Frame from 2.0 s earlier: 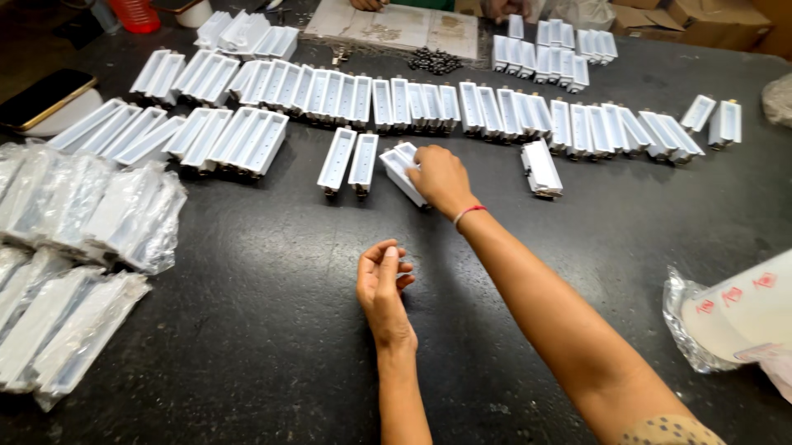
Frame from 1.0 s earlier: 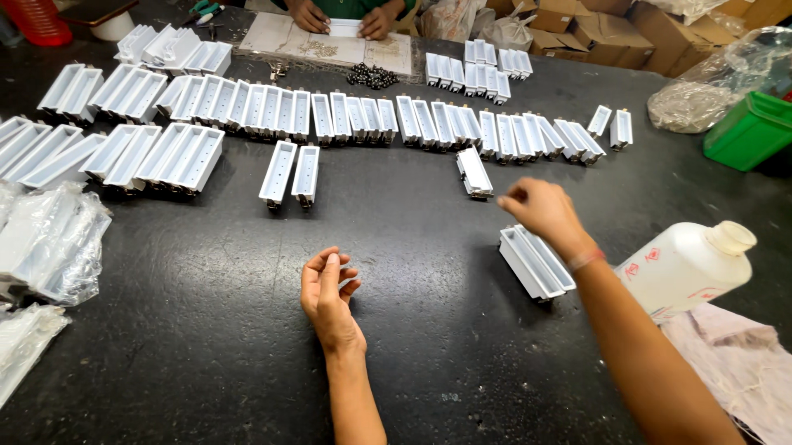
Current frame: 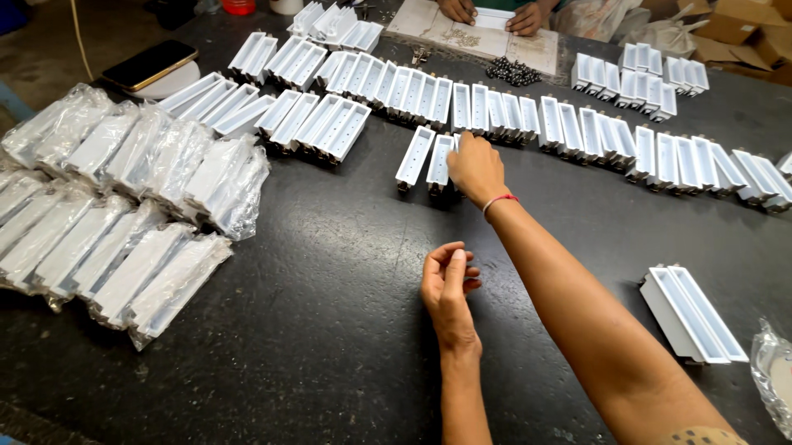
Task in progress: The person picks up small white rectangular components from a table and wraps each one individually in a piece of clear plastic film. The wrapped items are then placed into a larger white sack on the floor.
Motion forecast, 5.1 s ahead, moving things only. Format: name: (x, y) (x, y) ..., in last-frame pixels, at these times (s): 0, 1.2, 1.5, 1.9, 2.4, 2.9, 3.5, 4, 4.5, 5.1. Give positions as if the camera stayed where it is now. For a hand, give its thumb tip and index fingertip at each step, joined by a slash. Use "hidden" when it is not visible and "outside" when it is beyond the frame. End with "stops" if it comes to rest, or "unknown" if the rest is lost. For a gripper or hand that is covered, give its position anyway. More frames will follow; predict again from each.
white rectangular housing: (455, 158) (483, 177) (583, 242) (631, 291) (633, 299) stops
white rectangular housing: (439, 161) (472, 176) (569, 240) (614, 284) (603, 289) stops
white rectangular housing: (415, 156) (459, 188) (553, 253) (594, 290) (580, 286) stops
clear plastic bag: (773, 371) (773, 371) (773, 371) (773, 371) (773, 371) (773, 371) (773, 371) (764, 397) (609, 301) (523, 259)
left hand: (458, 253)/(462, 247) (437, 253)/(441, 245) (440, 251)/(443, 245) (425, 246)/(428, 236) (450, 249)/(451, 243) (480, 267)/(477, 260) (686, 409)/(702, 391) (713, 442)/(714, 417) (542, 277)/(536, 285) (447, 255)/(442, 257)
right hand: (449, 153)/(461, 146) (468, 193)/(479, 184) (561, 258)/(572, 256) (597, 308)/(623, 286) outside outside (780, 349)/outside outside outside (740, 372)/(746, 356)

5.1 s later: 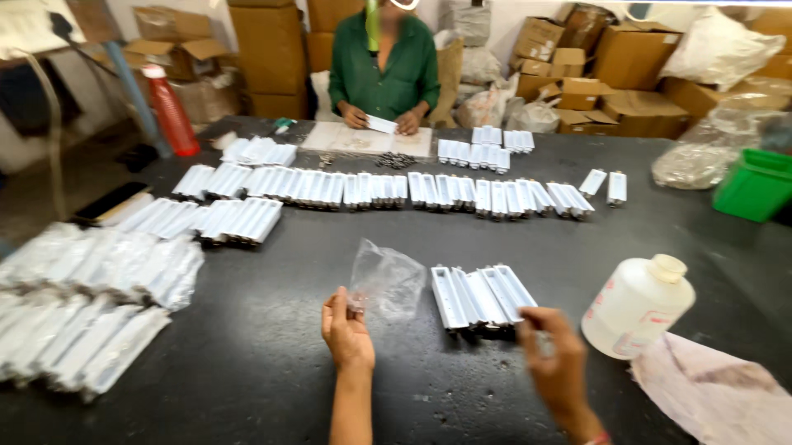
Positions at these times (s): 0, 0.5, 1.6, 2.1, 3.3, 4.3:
white rectangular housing: (447, 298) (447, 298) (447, 298) (447, 298) (447, 298) (440, 318)
clear plastic bag: (387, 281) (420, 289) (405, 336) (415, 304) (391, 313) (319, 341)
left hand: (340, 291)/(339, 295) (401, 307)/(377, 281) (369, 297)/(373, 305) (380, 302)/(374, 314) (415, 343)/(409, 325) (364, 318)/(375, 306)
right hand: (525, 322)/(527, 310) (435, 322)/(447, 306) (433, 354)/(436, 306) (446, 332)/(459, 289) (411, 361)/(436, 302) (433, 350)/(446, 343)

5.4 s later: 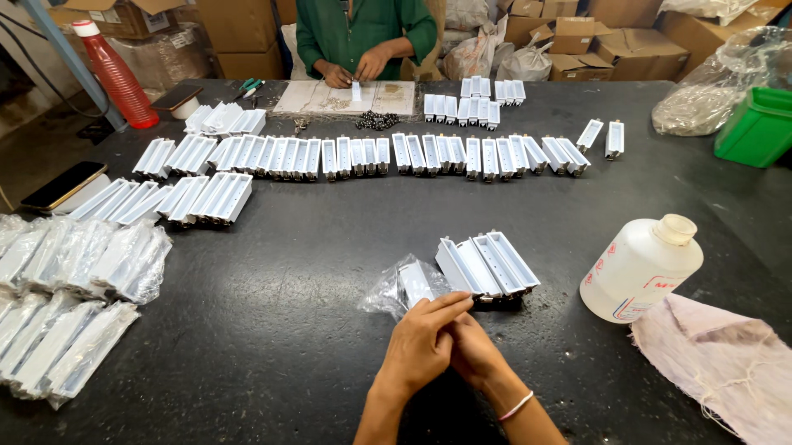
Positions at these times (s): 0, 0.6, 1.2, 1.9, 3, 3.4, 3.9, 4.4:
white rectangular housing: (417, 288) (410, 301) (403, 304) (407, 284) (419, 352) (414, 341) (411, 334) (408, 344)
clear plastic bag: (402, 288) (407, 301) (408, 303) (401, 286) (421, 348) (418, 329) (413, 324) (403, 330)
left hand: (441, 333)/(468, 298) (371, 295)/(357, 288) (380, 295)/(366, 281) (339, 283)/(347, 279) (373, 319)/(438, 313) (422, 304)/(432, 289) (415, 299)/(418, 286) (379, 277)/(391, 278)
right hand: (439, 310)/(422, 312) (426, 313)/(422, 317) (426, 316)/(425, 310) (443, 295)/(434, 299) (448, 307)/(429, 308) (450, 294)/(446, 286) (428, 309)/(432, 279) (415, 330)/(423, 291)

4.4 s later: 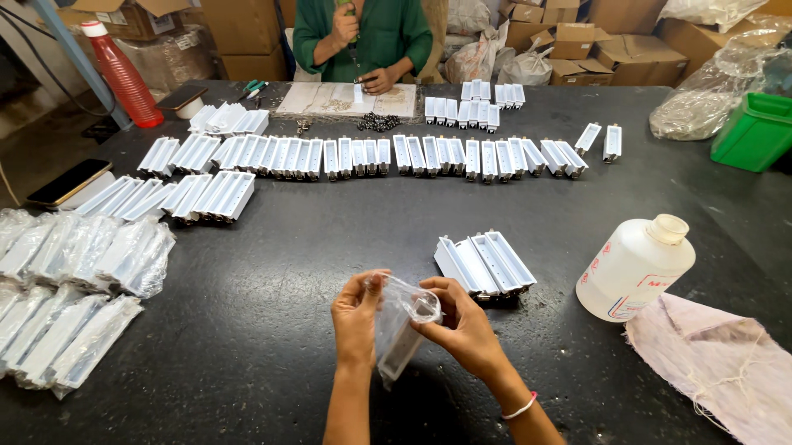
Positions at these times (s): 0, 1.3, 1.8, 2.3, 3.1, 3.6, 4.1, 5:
white rectangular housing: (406, 339) (430, 339) (419, 343) (423, 355) (426, 333) (435, 326) (432, 330) (425, 332)
clear plastic bag: (401, 326) (415, 315) (417, 329) (401, 332) (422, 312) (438, 311) (430, 316) (426, 320)
left hand: (379, 274)/(390, 275) (378, 284)/(381, 286) (411, 302)/(400, 303) (350, 281)/(350, 285) (459, 333)/(427, 279) (462, 332)/(436, 274) (453, 317)/(431, 278) (426, 310)/(416, 279)
right hand: (413, 325)/(422, 288) (433, 304)/(426, 284) (411, 322)/(414, 299) (417, 322)/(418, 308) (436, 298)/(434, 281) (458, 298)/(450, 281) (445, 304)/(441, 294) (433, 304)/(440, 297)

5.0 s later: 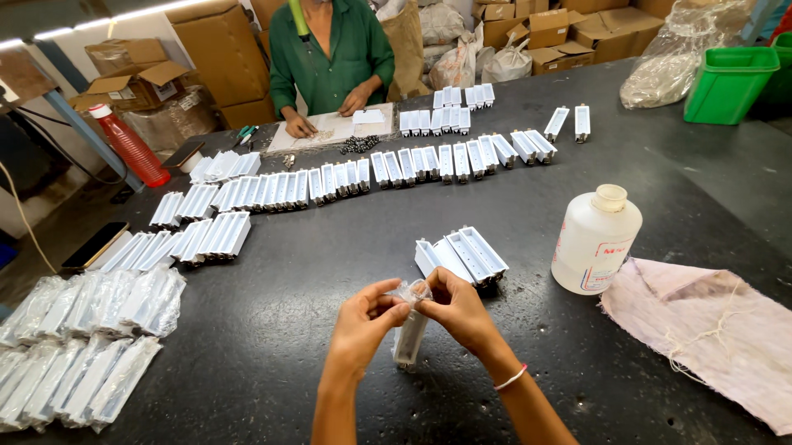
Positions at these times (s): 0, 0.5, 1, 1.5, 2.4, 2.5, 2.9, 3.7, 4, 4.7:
white rectangular housing: (411, 330) (417, 327) (409, 330) (404, 334) (397, 347) (397, 348) (395, 347) (401, 342) (399, 342) (420, 306)
clear plastic bag: (411, 319) (417, 318) (409, 321) (404, 325) (395, 342) (394, 344) (394, 344) (401, 340) (398, 338) (420, 302)
left hand: (407, 309)/(398, 282) (414, 301)/(413, 297) (410, 306)/(406, 291) (404, 317)/(403, 292) (387, 338)/(383, 320) (382, 340)/(378, 325) (381, 332)/(380, 328) (386, 316)/(391, 313) (378, 316)/(390, 306) (425, 342)/(404, 308)
right hand: (415, 303)/(422, 296) (415, 298)/(428, 290) (406, 301)/(419, 296) (403, 308)/(410, 297) (411, 336)/(396, 324) (408, 339)/(395, 326) (390, 336)/(391, 329) (402, 326)/(393, 319) (411, 337)/(394, 319) (427, 291)/(435, 275)

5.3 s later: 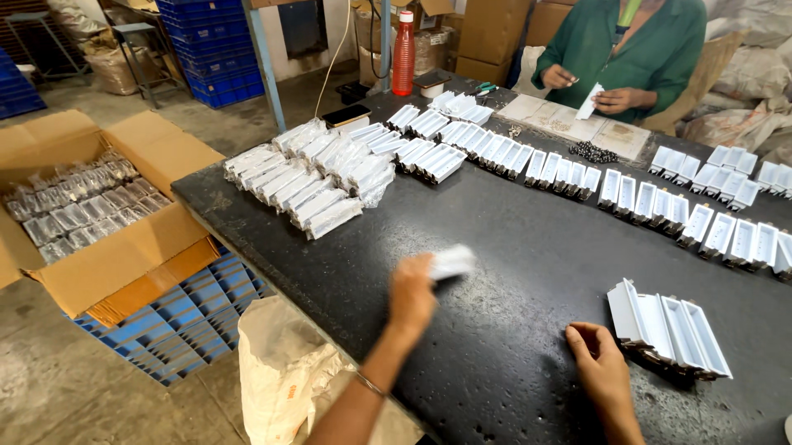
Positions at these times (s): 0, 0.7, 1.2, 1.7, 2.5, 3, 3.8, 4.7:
white rectangular housing: (445, 265) (343, 220) (346, 224) stops
clear plastic bag: (448, 263) (343, 220) (346, 224) stops
large white sack: (359, 418) (359, 418) (359, 418) (359, 418) (366, 415) (324, 429) outside outside
left hand: (425, 279)/(428, 255) (356, 220)/(355, 214) (515, 290)/(519, 275) outside (341, 432)/(341, 438) (289, 444)/(297, 434) outside/(344, 419) (360, 431)/(366, 414)
right hand: (571, 332)/(574, 328) (549, 341)/(553, 334) (531, 346)/(535, 338) (563, 349)/(564, 342) (506, 408)/(498, 398) (407, 424)/(423, 401) (396, 440)/(400, 412) outside/(440, 429)

